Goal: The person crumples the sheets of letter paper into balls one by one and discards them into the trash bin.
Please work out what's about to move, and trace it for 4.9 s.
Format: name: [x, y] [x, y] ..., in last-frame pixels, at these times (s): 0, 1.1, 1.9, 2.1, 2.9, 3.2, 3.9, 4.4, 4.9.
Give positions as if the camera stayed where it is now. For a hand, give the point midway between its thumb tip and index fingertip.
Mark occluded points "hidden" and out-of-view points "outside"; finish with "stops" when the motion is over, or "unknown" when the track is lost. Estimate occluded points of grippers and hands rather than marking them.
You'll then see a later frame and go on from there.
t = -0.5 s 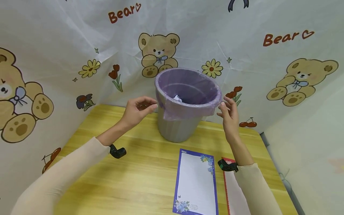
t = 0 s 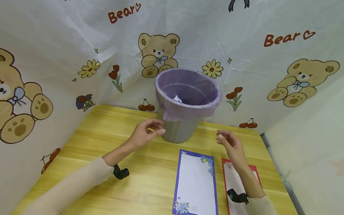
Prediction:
blue-bordered floral letter paper: [196, 183] [196, 183] [192, 184] [192, 185] [193, 188] [190, 185] [189, 181] [187, 178] [183, 179]
left hand: [164, 128] [186, 173] [181, 176] [182, 177] [183, 178] [182, 171] [179, 164] [178, 165] [185, 171]
right hand: [222, 134] [209, 183] [207, 183] [208, 184] [206, 186] [206, 185] [205, 176] [202, 173] [191, 169]

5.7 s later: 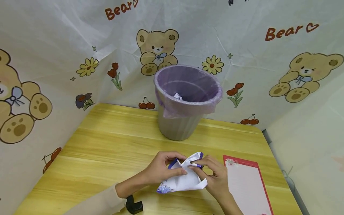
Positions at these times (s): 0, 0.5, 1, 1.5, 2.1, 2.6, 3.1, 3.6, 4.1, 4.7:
blue-bordered floral letter paper: [185, 176] [185, 175] [182, 175] [192, 164] [189, 173] [184, 167] [186, 167] [190, 164] [188, 164] [183, 162]
left hand: [189, 168] [186, 165] [183, 165] [177, 166] [186, 169] [180, 161] [182, 165] [182, 159] [184, 163] [178, 157]
right hand: [196, 167] [200, 159] [196, 166] [209, 159] [200, 165] [198, 167] [195, 167] [203, 165] [199, 164] [198, 163]

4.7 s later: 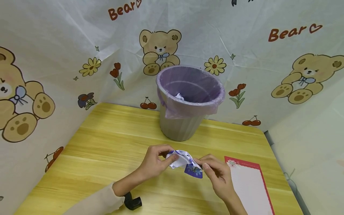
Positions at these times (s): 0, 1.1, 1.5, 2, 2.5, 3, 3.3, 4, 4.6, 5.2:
left hand: [180, 158] [183, 162] [180, 160] [184, 164] [183, 155] [181, 156] [181, 156] [182, 157] [182, 161] [181, 164]
right hand: [200, 163] [194, 169] [193, 167] [192, 167] [191, 160] [192, 166] [194, 165] [192, 163] [192, 164] [194, 170]

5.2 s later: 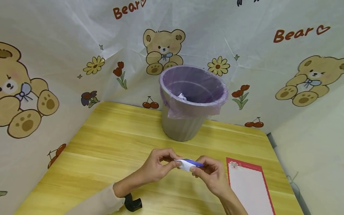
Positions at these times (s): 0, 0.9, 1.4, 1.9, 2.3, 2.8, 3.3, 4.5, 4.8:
blue-bordered floral letter paper: [189, 164] [184, 159] [183, 161] [185, 165] [185, 164] [183, 166] [182, 163] [181, 162] [179, 162]
left hand: [183, 164] [180, 161] [179, 161] [182, 166] [182, 165] [180, 167] [178, 164] [176, 163] [176, 162]
right hand: [196, 171] [198, 159] [191, 164] [192, 169] [191, 169] [190, 169] [192, 164] [232, 103] [231, 92]

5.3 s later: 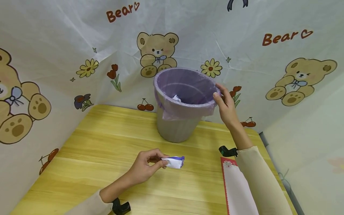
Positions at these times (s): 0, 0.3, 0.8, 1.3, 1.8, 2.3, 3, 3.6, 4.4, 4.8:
blue-bordered floral letter paper: [174, 162] [173, 163] [172, 160] [173, 147] [174, 123] [174, 97] [171, 81] [179, 79] [185, 102] hidden
left hand: [170, 163] [169, 163] [168, 160] [167, 147] [167, 124] [167, 98] [168, 79] [177, 76] [181, 76] [173, 71]

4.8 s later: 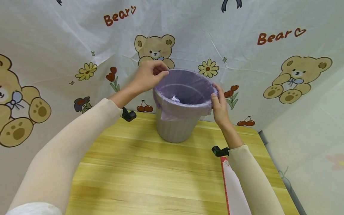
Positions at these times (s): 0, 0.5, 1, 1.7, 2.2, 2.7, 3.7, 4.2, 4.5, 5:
red-bordered letter paper: [233, 190] [233, 190] [233, 190] [233, 190] [233, 190] [234, 181] [175, 177] [168, 173] stops
left hand: [170, 72] [154, 76] [145, 101] [140, 138] [140, 148] [144, 156] [164, 175] [162, 177] stops
right hand: [216, 88] [216, 88] [222, 97] [233, 152] [241, 172] [245, 187] [184, 178] [181, 177] [185, 176] [185, 178]

